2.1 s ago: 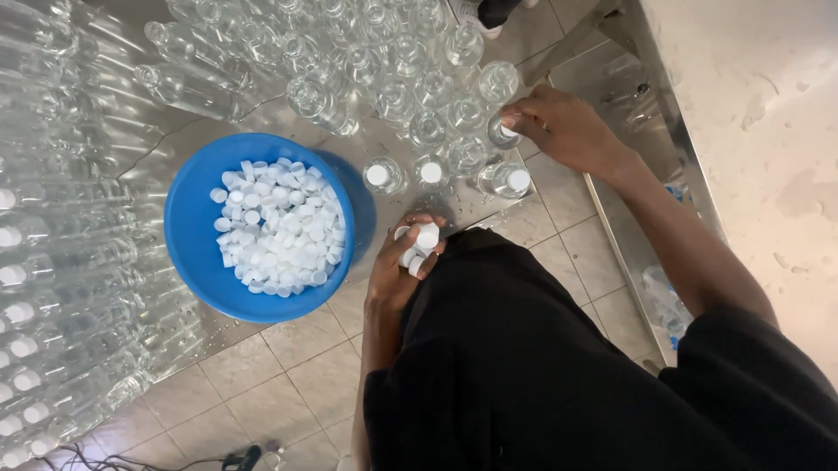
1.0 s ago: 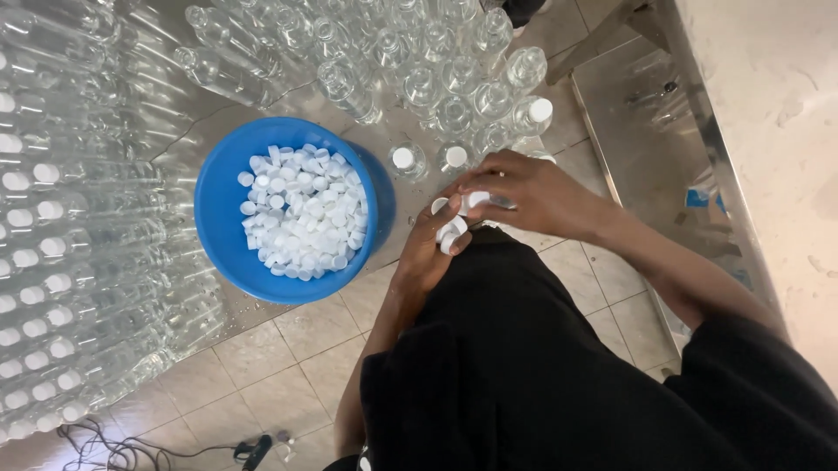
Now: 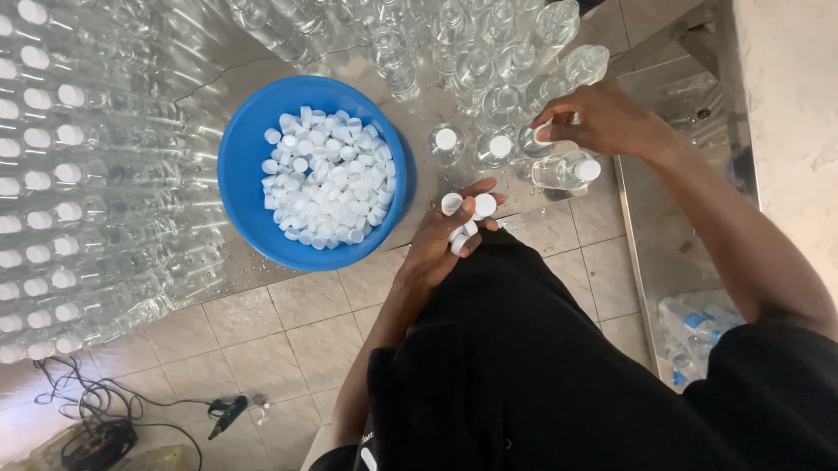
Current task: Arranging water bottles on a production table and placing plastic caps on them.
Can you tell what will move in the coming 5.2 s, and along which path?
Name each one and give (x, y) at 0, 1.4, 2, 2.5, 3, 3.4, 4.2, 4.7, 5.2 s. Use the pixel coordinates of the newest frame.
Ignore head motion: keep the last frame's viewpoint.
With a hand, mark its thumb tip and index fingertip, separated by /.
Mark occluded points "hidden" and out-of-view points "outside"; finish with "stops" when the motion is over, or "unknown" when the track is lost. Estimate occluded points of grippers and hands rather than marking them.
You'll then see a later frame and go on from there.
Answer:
handful of white caps: (461, 228) (453, 249) (483, 233) (453, 236) (481, 226) (494, 227) (447, 225) (478, 213) (474, 216)
white bottle cap: (484, 204) (504, 100) stops
white bottle cap: hidden (447, 211) (545, 112) (549, 86) stops
white bottle cap: hidden hidden hidden (463, 202) (494, 187) (550, 136) (589, 55) (595, 50) (595, 50)
white bottle cap: hidden hidden hidden hidden hidden hidden hidden (485, 191) (564, 27)
left hand: (472, 200)/(492, 184) (455, 204)/(479, 229) (497, 198)/(532, 199) (467, 196)/(474, 199) (502, 185)/(499, 196) (519, 189)/(523, 178) (446, 195)/(468, 196) (481, 172)/(503, 154) (497, 196)/(503, 164)
right hand: (539, 136)/(534, 129) (499, 97)/(496, 93) (531, 138)/(525, 103) (549, 97)/(538, 84) (542, 117)/(527, 81) (550, 156)/(533, 128) (585, 55)/(573, 54) (588, 78)/(579, 38) (555, 63)/(542, 30)

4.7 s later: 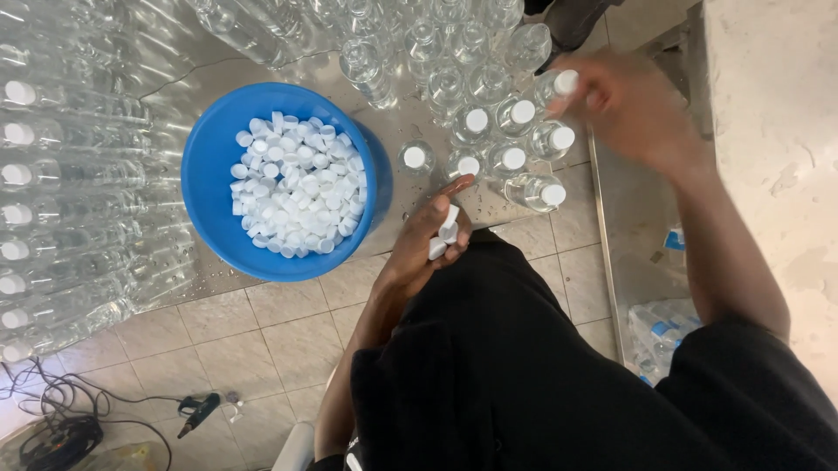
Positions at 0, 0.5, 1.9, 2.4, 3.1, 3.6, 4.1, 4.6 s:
white bottle cap: (450, 216) (537, 56) (533, 29) stops
white bottle cap: hidden hidden (458, 197) (503, 66) (507, 61) (501, 51) stops
white bottle cap: hidden hidden hidden (396, 243) (388, 226) (426, 234) (450, 78) (454, 77)
left hand: (447, 198)/(473, 176) (463, 220)/(472, 186) (466, 195)/(461, 198) (396, 226)/(401, 206) (380, 222)/(394, 208) (420, 231)/(421, 195) (355, 253)/(369, 237) (277, 236)/(277, 222)
right hand: (557, 109)/(551, 68) (527, 89)/(516, 56) (464, 221)/(452, 195) (501, 86)/(486, 53) (493, 76)/(493, 58) (433, 244)/(433, 222) (446, 87)/(445, 50) (449, 63)/(451, 61)

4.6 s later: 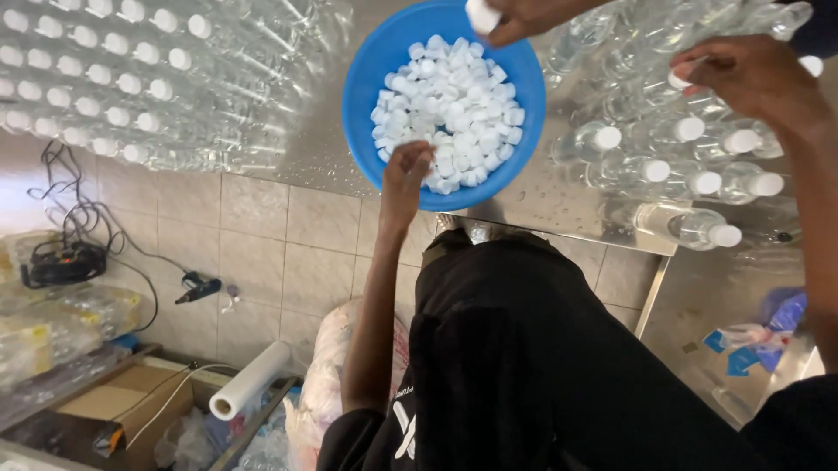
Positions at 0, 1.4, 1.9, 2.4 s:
handful of white caps: hidden (417, 110) (409, 129) (427, 155)
left hand: (427, 156)/(428, 144) (440, 130)/(435, 105) (422, 81)/(439, 96) (437, 113)/(454, 107)
right hand: (682, 63)/(677, 63) (560, 159)/(568, 142) (472, 157)/(478, 138) (474, 103)/(471, 101)

